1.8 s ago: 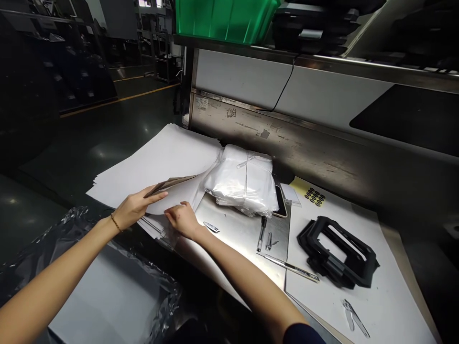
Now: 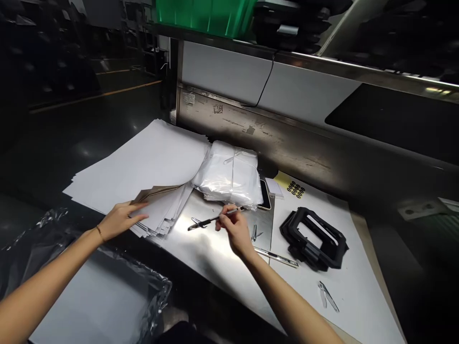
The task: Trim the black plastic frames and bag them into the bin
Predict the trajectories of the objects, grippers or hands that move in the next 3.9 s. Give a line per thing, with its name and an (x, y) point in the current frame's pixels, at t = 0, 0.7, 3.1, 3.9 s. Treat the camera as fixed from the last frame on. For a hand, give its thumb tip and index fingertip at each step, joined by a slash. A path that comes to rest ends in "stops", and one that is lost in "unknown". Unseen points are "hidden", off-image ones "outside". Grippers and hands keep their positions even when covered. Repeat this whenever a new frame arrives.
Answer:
black plastic frame: (315, 236) (315, 236) (315, 236) (315, 268)
black pen: (214, 219) (204, 199) (240, 213) (240, 213)
stack of white paper sheets: (140, 170) (143, 170) (167, 174) (167, 174)
right hand: (218, 211)/(216, 212) (191, 192)/(184, 198) (245, 224)/(242, 222) (353, 319)/(353, 317)

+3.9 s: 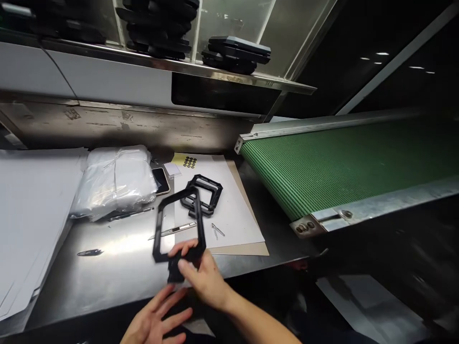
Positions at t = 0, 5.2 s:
silver nail clipper: (217, 230) (204, 261)
right hand: (180, 255)/(182, 252) (204, 260)/(194, 257)

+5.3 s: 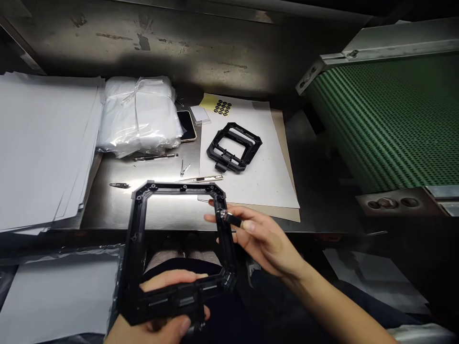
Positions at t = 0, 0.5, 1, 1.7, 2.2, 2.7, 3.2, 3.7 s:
black plastic frame: hidden (191, 277) (188, 277) (190, 283) (196, 281) (198, 278) (198, 273) (199, 273)
silver nail clipper: (231, 218) (232, 223) (183, 314) (179, 309) (184, 308) (199, 295) (194, 303) (185, 300)
right hand: (242, 217)/(229, 210) (239, 241)/(228, 229) (189, 312)/(191, 309) (198, 343)/(203, 343) outside/(206, 333) (220, 315)/(197, 297) (197, 312)/(200, 300) (214, 338)/(197, 322)

